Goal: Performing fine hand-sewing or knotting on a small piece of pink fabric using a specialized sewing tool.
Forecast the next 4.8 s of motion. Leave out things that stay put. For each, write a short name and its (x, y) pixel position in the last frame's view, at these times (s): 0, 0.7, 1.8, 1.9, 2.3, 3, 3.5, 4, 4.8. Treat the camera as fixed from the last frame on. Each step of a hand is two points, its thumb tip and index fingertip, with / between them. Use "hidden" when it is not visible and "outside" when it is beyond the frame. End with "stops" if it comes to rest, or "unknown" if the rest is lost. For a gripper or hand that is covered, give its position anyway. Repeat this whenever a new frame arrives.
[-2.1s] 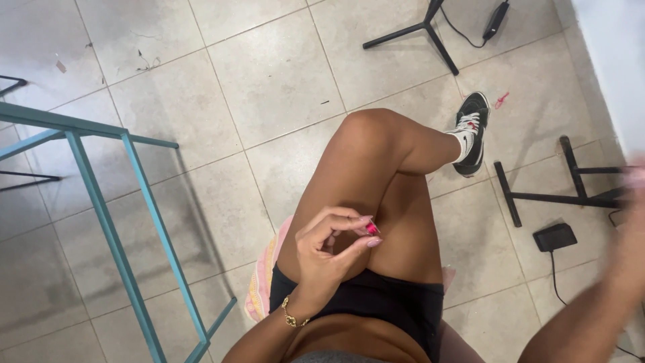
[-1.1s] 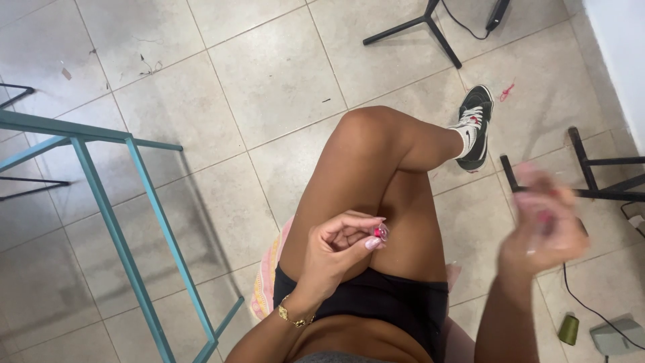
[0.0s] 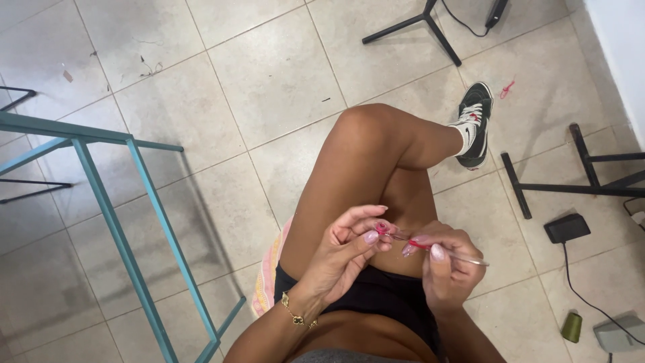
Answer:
small bobbin with pink thread: (381, 229) (384, 242) (387, 255) (389, 257) (383, 253) (381, 254) (388, 257) (387, 260) (394, 269)
red seam ripper with clear handle: (437, 250) (428, 246) (431, 249) (429, 251) (430, 247) (422, 250) (442, 250) (444, 249) (446, 246)
left hand: (375, 236)/(382, 210) (383, 254)/(386, 234) (383, 266)/(389, 244) (383, 266)/(391, 244) (390, 268)/(386, 243) (387, 263)/(383, 246) (394, 260)/(389, 249) (395, 266)/(390, 250) (396, 277)/(404, 257)
right hand: (434, 244)/(419, 240) (426, 248)/(411, 244) (438, 251)/(421, 251) (436, 251)/(419, 253) (423, 251)/(419, 241) (414, 255)/(415, 247) (437, 251)/(435, 247) (444, 251)/(439, 247) (447, 245)/(439, 244)

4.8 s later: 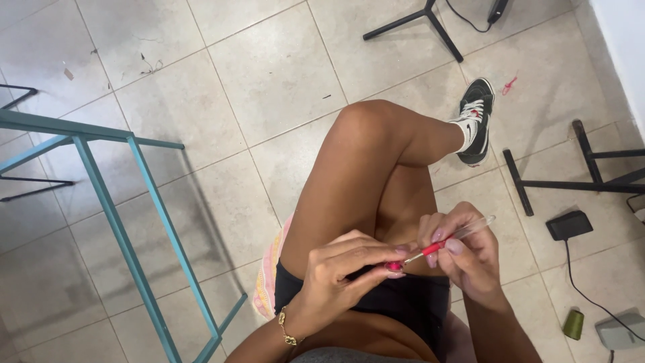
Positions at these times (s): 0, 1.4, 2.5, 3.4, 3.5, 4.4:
small bobbin with pink thread: (394, 265) (397, 280) (397, 276) (395, 271) (394, 270) (396, 275)
red seam ripper with clear handle: (446, 242) (433, 263) (447, 285) (445, 269) (452, 270) (448, 279)
left hand: (397, 273)/(404, 253) (397, 285)/(404, 266) (402, 285)/(399, 269) (399, 273)/(398, 258) (400, 272)/(396, 259) (402, 285)/(395, 268)
right hand: (448, 241)/(439, 240) (430, 266)/(422, 259) (443, 286)/(435, 275) (448, 273)/(438, 272) (456, 273)/(447, 268) (451, 283)/(446, 273)

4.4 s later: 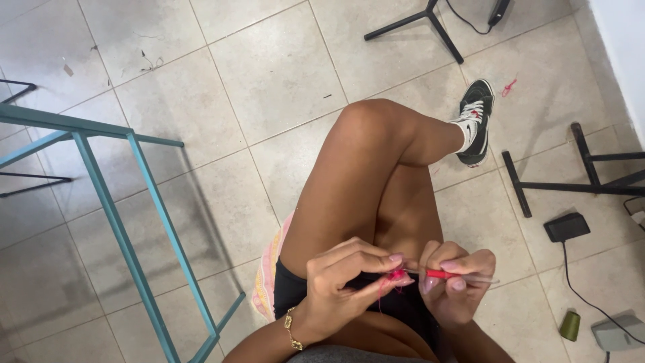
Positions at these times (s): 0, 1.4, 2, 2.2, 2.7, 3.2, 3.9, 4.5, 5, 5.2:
small bobbin with pink thread: (398, 272) (396, 279) (395, 273) (395, 273) (400, 290) (399, 282) (397, 278) (397, 297) stops
red seam ripper with clear handle: (450, 276) (439, 263) (453, 276) (452, 279) (442, 280) (435, 278) (458, 270) (448, 279) (463, 281) (458, 274)
left hand: (404, 282)/(397, 265) (404, 281)/(398, 270) (401, 278)/(395, 266) (402, 280)/(396, 267) (403, 297)/(406, 275) (401, 287)/(404, 266) (397, 281)/(406, 264) (397, 300)/(409, 282) stops
right hand: (453, 280)/(447, 270) (431, 269)/(429, 263) (453, 277)/(447, 271) (449, 280)/(445, 272) (441, 282)/(439, 276) (433, 283)/(428, 278) (458, 275)/(452, 270) (451, 284)/(439, 279) (468, 283)/(457, 278) (463, 277)/(448, 276)

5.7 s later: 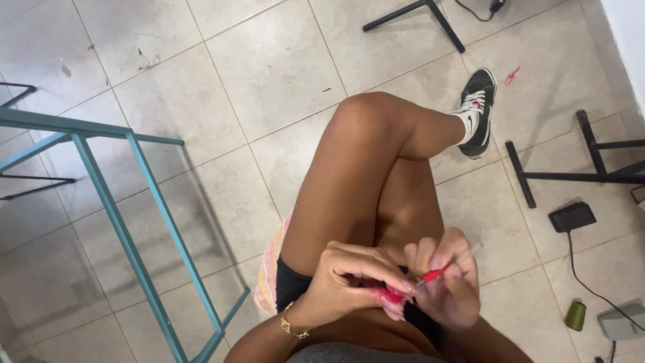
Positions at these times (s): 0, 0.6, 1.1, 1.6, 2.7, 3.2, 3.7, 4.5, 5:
small bobbin with pink thread: (392, 295) (386, 289) (386, 268) (392, 251) (374, 242) (379, 242) (388, 248) stops
red seam ripper with clear handle: (441, 271) (435, 285) (490, 262) (431, 257) (443, 257) (453, 255) (455, 246) (441, 235) (430, 241)
clump of loose pink thread: hidden hidden hidden hidden (394, 244) (401, 245) (421, 235) (423, 223) (413, 239)
left hand: (401, 301)/(410, 286) (402, 306)/(407, 280) (385, 261)/(388, 248) (383, 249)/(382, 241) (382, 251)/(368, 232) (384, 252)/(367, 241) (390, 260)/(375, 234) (396, 255)/(377, 236) (392, 253)/(386, 233)
right hand: (449, 268)/(437, 270) (440, 286)/(436, 281) (488, 263)/(465, 262) (382, 254)/(387, 236) (406, 241)/(408, 239) (419, 238)/(419, 236) (438, 228)/(430, 229) (415, 231)/(410, 223) (391, 240)/(392, 242)

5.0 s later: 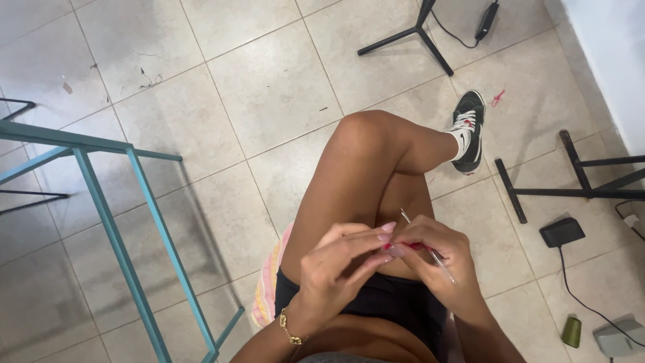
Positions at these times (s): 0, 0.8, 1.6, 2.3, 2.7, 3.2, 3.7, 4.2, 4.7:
small bobbin with pink thread: (388, 247) (385, 241) (360, 242) (338, 244) (295, 273) (323, 228) (324, 148) (325, 153) (364, 131)
red seam ripper with clear handle: (428, 247) (436, 247) (465, 240) hidden hidden hidden hidden hidden (568, 41)
clump of loose pink thread: (412, 245) hidden (430, 216) (404, 190) (403, 164) (446, 133) (487, 102) (509, 74) (509, 74)
left hand: (393, 257)/(388, 237) (385, 249)/(386, 232) (363, 249)/(359, 238) (337, 252)/(334, 241) (299, 277)/(291, 268) (325, 235)/(321, 222) (326, 157)/(322, 142) (325, 160)/(320, 148) (362, 138)/(356, 126)
right hand: (391, 247)/(392, 248) (400, 232)/(402, 233) (438, 214)/(434, 216) (411, 195)/(409, 188) (406, 171)/(405, 172) (398, 199)/(395, 196) (483, 90)/(485, 91) (586, 16)/(599, 31) (569, 37)/(564, 43)

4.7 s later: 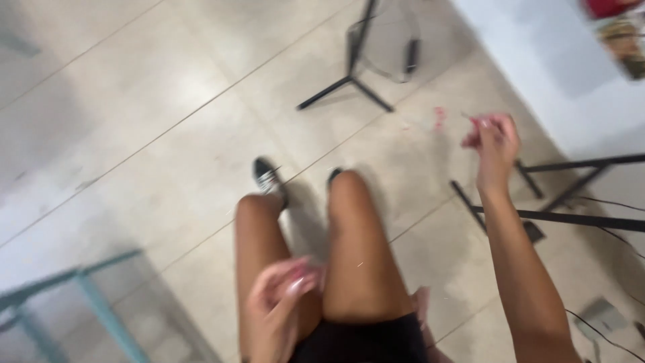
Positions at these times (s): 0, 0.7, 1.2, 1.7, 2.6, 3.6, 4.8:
small bobbin with pink thread: (302, 272) outside outside outside outside outside outside
red seam ripper with clear handle: (484, 123) outside outside outside outside outside outside
left hand: (302, 284)/(293, 267) outside outside outside outside outside outside
right hand: (484, 119)/(481, 124) outside outside outside outside outside outside

